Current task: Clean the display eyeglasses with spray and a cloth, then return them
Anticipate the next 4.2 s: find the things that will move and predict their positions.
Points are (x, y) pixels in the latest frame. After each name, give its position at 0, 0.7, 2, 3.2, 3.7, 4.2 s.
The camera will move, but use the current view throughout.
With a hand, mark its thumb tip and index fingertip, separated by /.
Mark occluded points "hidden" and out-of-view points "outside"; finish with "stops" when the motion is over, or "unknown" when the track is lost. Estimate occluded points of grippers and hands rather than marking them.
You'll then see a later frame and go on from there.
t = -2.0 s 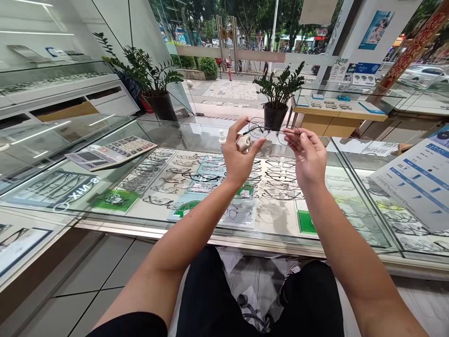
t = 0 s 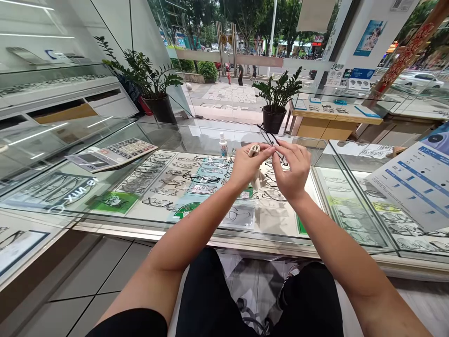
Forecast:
thin-framed eyeglasses: (271, 142) (242, 147) (215, 172) (216, 161) (243, 126) (276, 142)
beige cleaning cloth: (254, 150) (225, 140) (203, 168) (204, 157) (223, 121) (255, 146)
left hand: (280, 148)/(272, 152) (229, 149)/(229, 148) (201, 173)/(202, 174) (203, 162)/(204, 161) (244, 129)/(238, 133) (282, 147)/(271, 151)
right hand: (273, 153)/(269, 150) (285, 146)/(296, 166) (280, 151)/(294, 169) (281, 152)/(292, 169) (278, 147)/(283, 158) (276, 145)/(278, 151)

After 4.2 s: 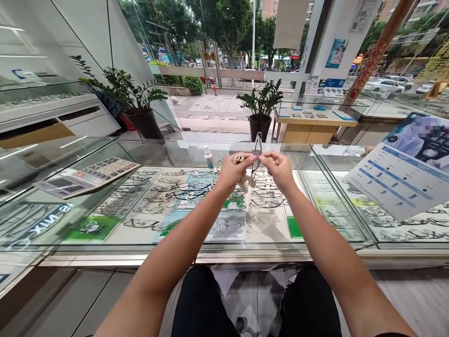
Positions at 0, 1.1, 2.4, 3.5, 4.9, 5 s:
thin-framed eyeglasses: (257, 154) (253, 155) (260, 149) (259, 150) (273, 143) (272, 143)
beige cleaning cloth: (238, 159) (238, 163) (239, 165) (238, 162) (248, 192) (248, 192)
left hand: (262, 158)/(254, 162) (258, 158)/(251, 163) (259, 158)/(253, 165) (259, 159)/(255, 162) (254, 171)/(256, 160) (249, 165)/(250, 158)
right hand: (256, 157)/(260, 161) (269, 152)/(278, 144) (275, 163)/(273, 141) (250, 167)/(250, 157) (265, 153)/(264, 145) (265, 153)/(263, 145)

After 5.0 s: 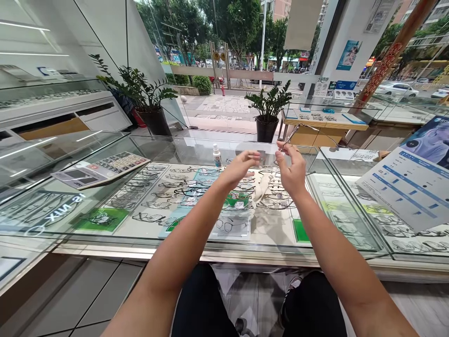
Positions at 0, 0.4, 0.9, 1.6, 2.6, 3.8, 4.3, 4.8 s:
thin-framed eyeglasses: (284, 142) (284, 143) (285, 142) (284, 143) (261, 154) (274, 149) (278, 147) (278, 148)
small spray bottle: (217, 156) (214, 151) (211, 146) (233, 139) (249, 155) (252, 161) (212, 142) (204, 141)
left hand: (259, 163)/(259, 157) (230, 156)/(224, 148) (227, 154)/(221, 144) (243, 138)/(236, 129) (252, 143)/(251, 160) (263, 155)/(255, 168) (217, 147)/(216, 146) (209, 148)/(206, 141)
right hand: (276, 152)/(274, 144) (277, 152)/(274, 145) (277, 152)/(275, 145) (277, 151)/(274, 146) (258, 167)/(253, 171) (270, 154)/(263, 156) stops

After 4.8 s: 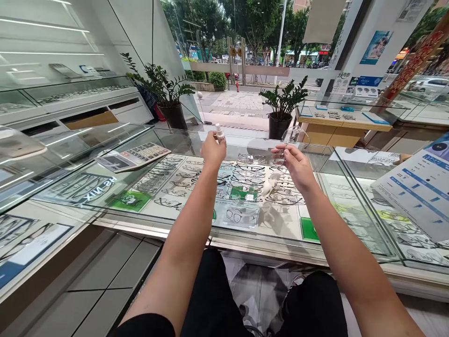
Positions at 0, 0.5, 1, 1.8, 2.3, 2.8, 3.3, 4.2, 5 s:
thin-framed eyeglasses: (289, 143) (289, 144) (290, 143) (299, 141) (302, 139) (299, 138) (296, 139) (288, 142) (287, 142)
beige cleaning cloth: (268, 186) (268, 186) (268, 186) (271, 185) (267, 160) (271, 162) (274, 163) (274, 167) (275, 168)
small spray bottle: (219, 134) (175, 149) (173, 154) (177, 155) stops
left hand: (222, 141)/(220, 134) (180, 157)/(175, 149) (181, 162)/(170, 153) (276, 181)/(274, 174) (263, 152)/(267, 151) (270, 146)/(271, 149) (276, 149)/(277, 153) (284, 163)/(285, 158) (285, 166)/(282, 164)
right hand: (283, 149)/(276, 148) (283, 149)/(277, 148) (285, 148)/(278, 147) (292, 144)/(285, 143) (295, 141)/(287, 141) (295, 140)/(288, 144) (291, 143)/(283, 144) (283, 149)/(277, 149) (284, 149)/(277, 150)

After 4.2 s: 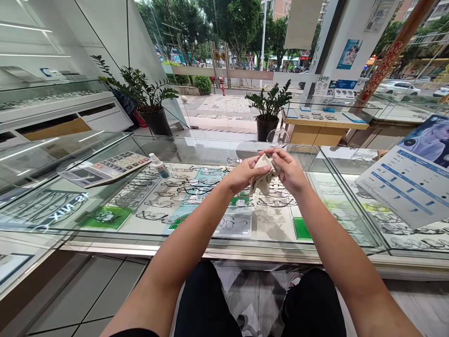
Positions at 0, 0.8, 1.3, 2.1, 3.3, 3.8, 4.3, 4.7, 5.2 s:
beige cleaning cloth: (263, 173) (264, 174) (266, 173) (264, 167) (270, 167) (263, 168) (269, 169) (269, 166) (265, 169)
left hand: (273, 168)/(274, 162) (275, 171)/(272, 168) (278, 170)/(276, 164) (279, 162)/(271, 163) (282, 172)/(274, 170) (277, 164)/(274, 158) (275, 161)/(274, 167) (281, 172)/(275, 162) (276, 160)/(273, 166)
right hand: (272, 154)/(265, 153) (272, 154)/(266, 155) (274, 152)/(267, 156) (272, 152)/(262, 154) (276, 150)/(270, 156) (273, 152)/(266, 156) (275, 150)/(271, 156) (275, 151)/(277, 157) (273, 156)/(275, 159)

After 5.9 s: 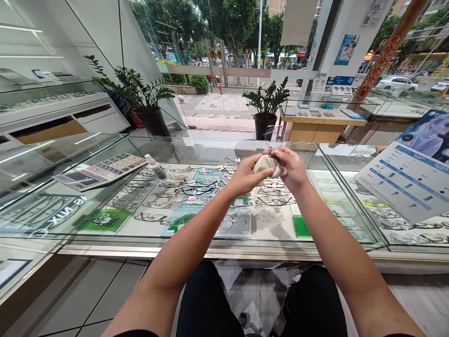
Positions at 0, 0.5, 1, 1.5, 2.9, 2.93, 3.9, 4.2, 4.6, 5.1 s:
thin-framed eyeglasses: (272, 147) (271, 145) (273, 145) (272, 145) (274, 148) (273, 149) (262, 153) (258, 154) (258, 154) (262, 153)
beige cleaning cloth: (267, 167) (262, 169) (268, 167) (267, 168) (253, 158) stops
left hand: (279, 171)/(273, 164) (267, 155)/(271, 159) (278, 170)/(274, 163) (270, 161)/(273, 167) (245, 137)/(252, 151) (245, 138)/(252, 151) (267, 157)/(260, 153) (257, 144)/(256, 158) (254, 142)/(253, 158) (269, 156)/(257, 153)
right hand: (273, 149)/(274, 155) (270, 153)/(272, 157) (274, 149)/(275, 155) (273, 150)/(277, 156) (275, 146)/(277, 152) (273, 148)/(275, 154) (264, 159)/(265, 164) (261, 162)/(261, 167) (257, 165)/(260, 170) (261, 161)/(260, 164)

